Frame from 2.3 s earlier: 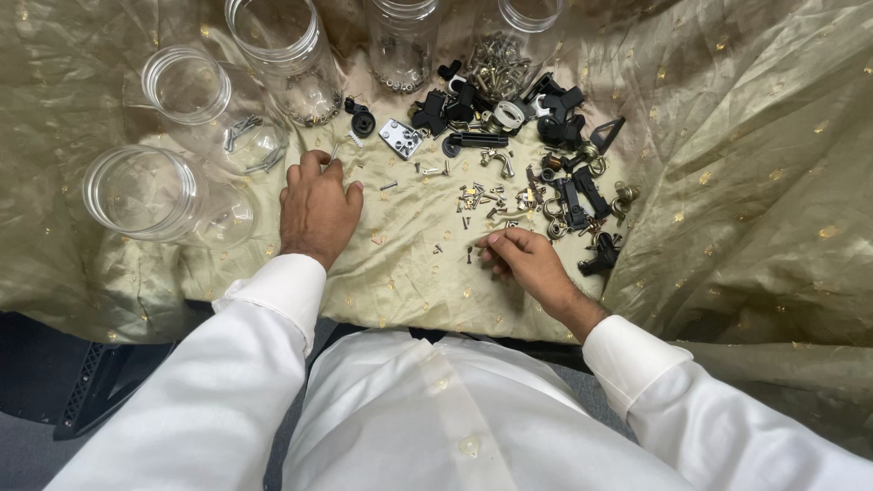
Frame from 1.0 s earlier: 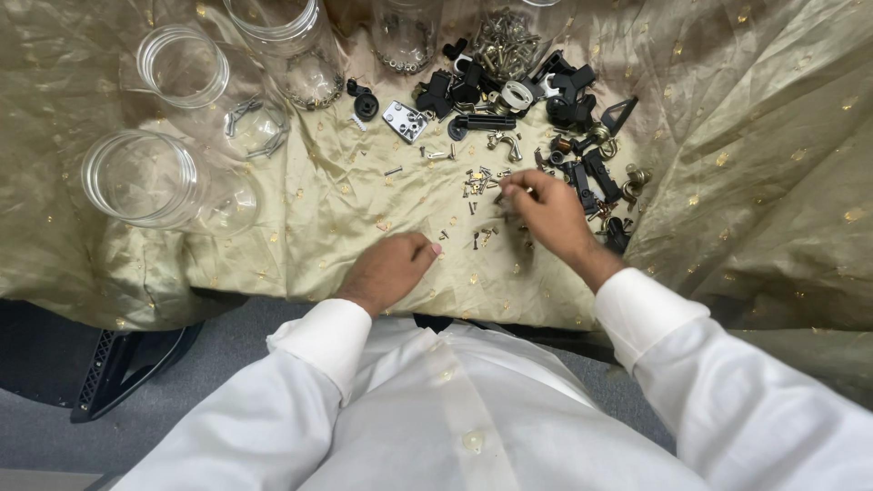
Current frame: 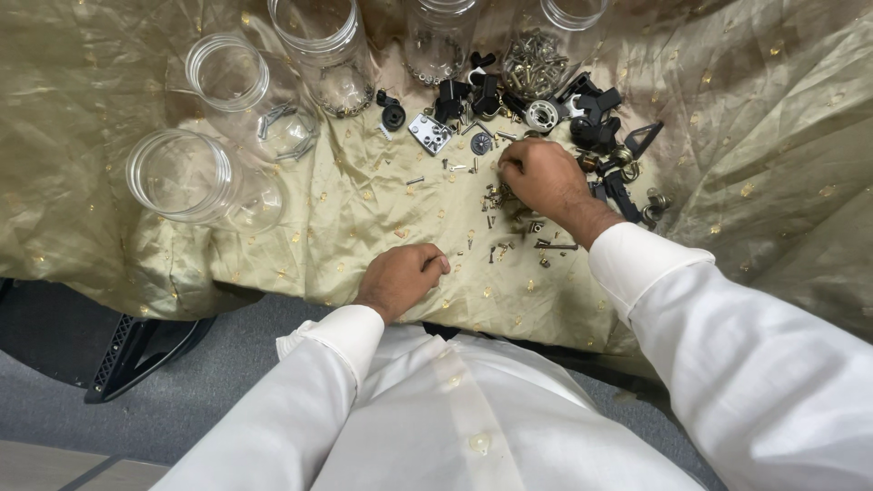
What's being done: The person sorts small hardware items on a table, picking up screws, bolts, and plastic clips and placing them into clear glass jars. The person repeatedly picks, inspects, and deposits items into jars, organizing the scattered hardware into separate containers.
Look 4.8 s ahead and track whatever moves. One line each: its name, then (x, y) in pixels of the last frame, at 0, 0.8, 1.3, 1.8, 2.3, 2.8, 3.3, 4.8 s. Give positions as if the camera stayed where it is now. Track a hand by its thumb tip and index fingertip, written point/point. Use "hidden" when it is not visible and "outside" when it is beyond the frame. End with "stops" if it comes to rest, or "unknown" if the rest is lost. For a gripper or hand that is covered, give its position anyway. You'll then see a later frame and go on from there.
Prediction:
black three-way plastic connector: (486, 95) (486, 95) (473, 94) (436, 200) stops
right hand: (509, 166)/(506, 158) (496, 85)/(487, 92) (467, 108)/(489, 85) (466, 148)/(473, 147) (485, 109)/(486, 85) (490, 114)/(491, 113) (488, 130)/(491, 125) (484, 91)/(474, 89)

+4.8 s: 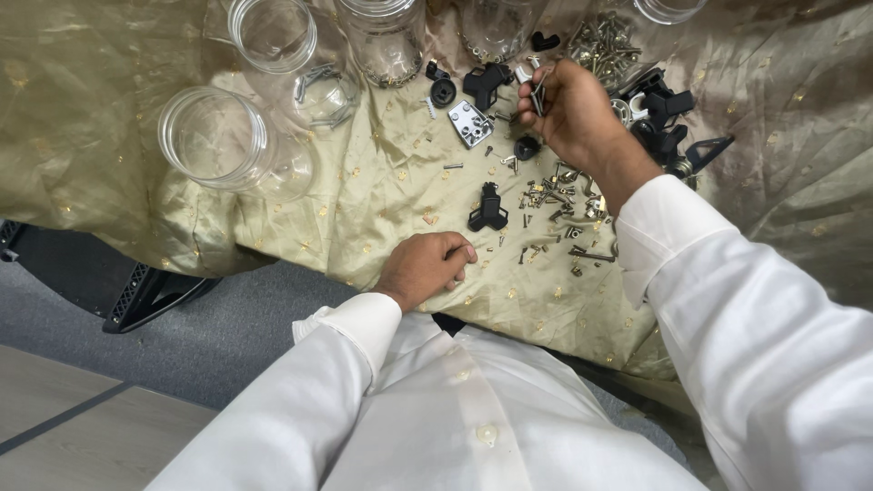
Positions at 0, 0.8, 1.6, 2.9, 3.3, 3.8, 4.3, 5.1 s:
handful of steel bolts: (537, 95) (546, 108) hidden hidden hidden hidden (473, 248) (461, 257)
left hand: (471, 253)/(471, 262) (465, 252)/(469, 260) (467, 251)/(471, 261) (454, 181)/(456, 167) (471, 286)/(492, 269) (472, 284)/(487, 264) (467, 218)/(489, 226) (456, 220)/(466, 234)
right hand: (542, 80)/(530, 76) (555, 93)/(544, 86) (552, 104)/(546, 115) (532, 231)/(525, 233) (521, 228)/(509, 211) (563, 185)/(559, 180) (489, 247)/(477, 238) (563, 223)/(551, 216)

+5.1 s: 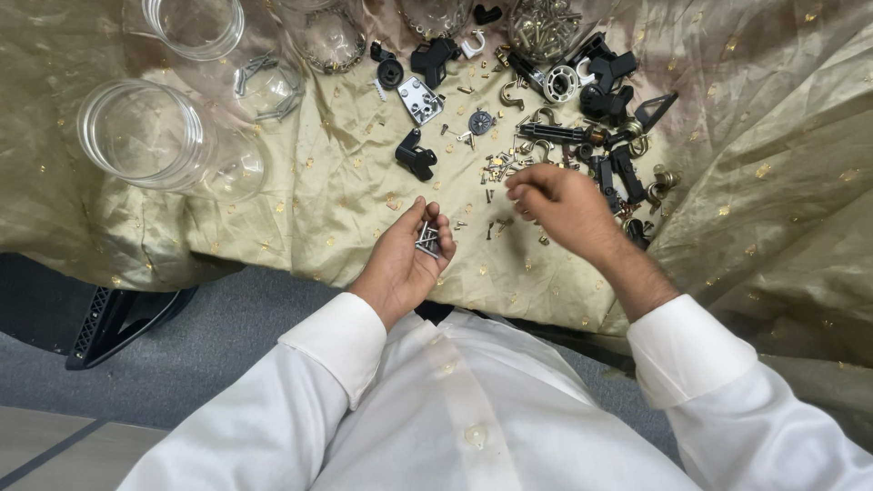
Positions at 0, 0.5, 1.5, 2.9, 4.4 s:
brass ring bracket: (663, 181) (663, 181) hidden (668, 190) (639, 136)
left hand: (418, 203)/(430, 216) (429, 205)/(442, 216) (439, 234)/(431, 265) stops
right hand: (522, 191)/(511, 186) (533, 184)/(528, 163) (625, 152)/(621, 140) (656, 205)/(671, 178) (650, 211)/(653, 212)

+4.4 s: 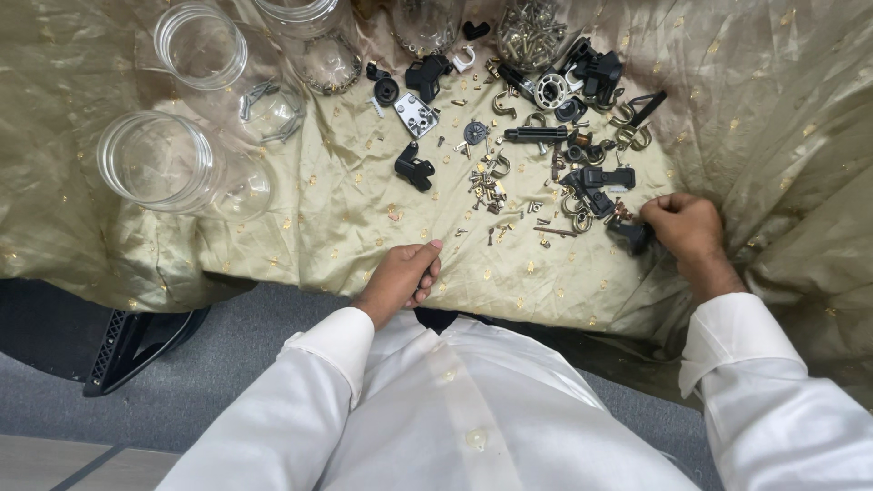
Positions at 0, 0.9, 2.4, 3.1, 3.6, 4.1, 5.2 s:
black plastic corner connector: (629, 235) (652, 154) stops
left hand: (439, 243)/(431, 274) (439, 244)/(431, 275) (440, 247)/(431, 277) (437, 244)/(430, 275) (437, 246)/(430, 277) (439, 245)/(431, 277) (437, 217)/(460, 228)
right hand: (647, 209)/(649, 210) (660, 192)/(666, 192) (619, 223)/(624, 211) (654, 182)/(656, 170) (592, 221)/(585, 205) (597, 227)/(600, 214) (474, 260)/(441, 236)

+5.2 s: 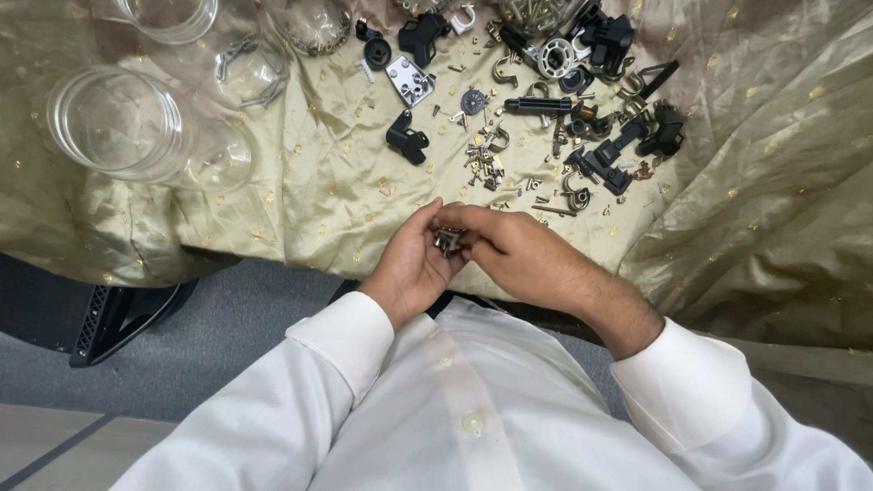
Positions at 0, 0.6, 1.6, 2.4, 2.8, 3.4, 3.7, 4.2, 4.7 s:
small black plastic elbow clip: outside outside outside outside (459, 0) (449, 84) stops
left hand: (437, 198)/(460, 209) (444, 240)/(428, 270) stops
right hand: (477, 243)/(442, 218) (504, 182)/(488, 177) (484, 168)/(475, 148) (453, 89)/(442, 77) (453, 54)/(450, 52) (491, 68)/(473, 57) (515, 77)/(491, 74) (528, 106)/(515, 98) (487, 156)/(479, 121)

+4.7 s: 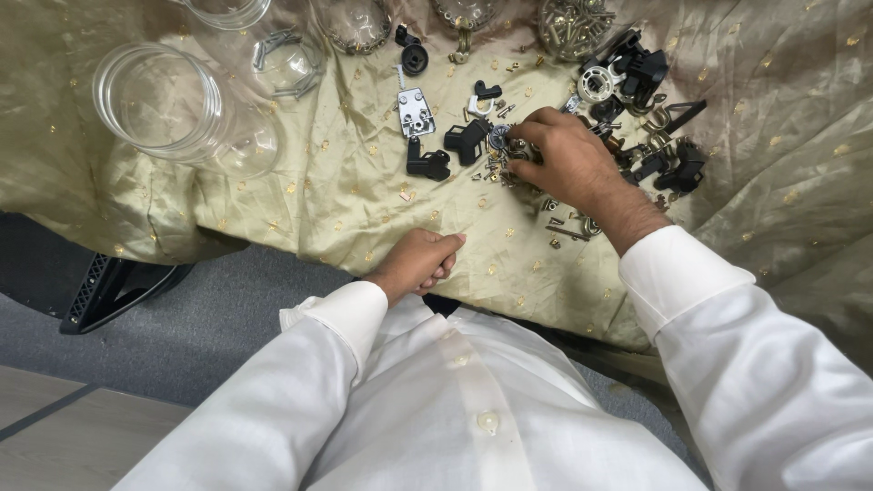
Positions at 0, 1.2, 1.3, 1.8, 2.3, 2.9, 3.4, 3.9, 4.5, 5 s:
handful of steel bolts: hidden hidden hidden (432, 253) (457, 150) (475, 166) (489, 178) (463, 146) (467, 198) (461, 179)
left hand: (463, 240)/(443, 267) (465, 238)/(444, 264) (464, 239)/(443, 265) (447, 214)/(452, 239) (432, 104)/(482, 89) (507, 197)/(553, 147) (450, 125)/(474, 120) (458, 91)/(483, 78) (490, 160)/(520, 152) (461, 123)/(482, 161)
right hand: (515, 167)/(512, 132) (516, 175)/(514, 163) (511, 172)/(510, 158) (540, 162)/(535, 155) (525, 159)/(496, 168) (503, 162)/(477, 161) (513, 138)/(475, 134) (491, 130)/(484, 87) outside (484, 141)/(464, 123)

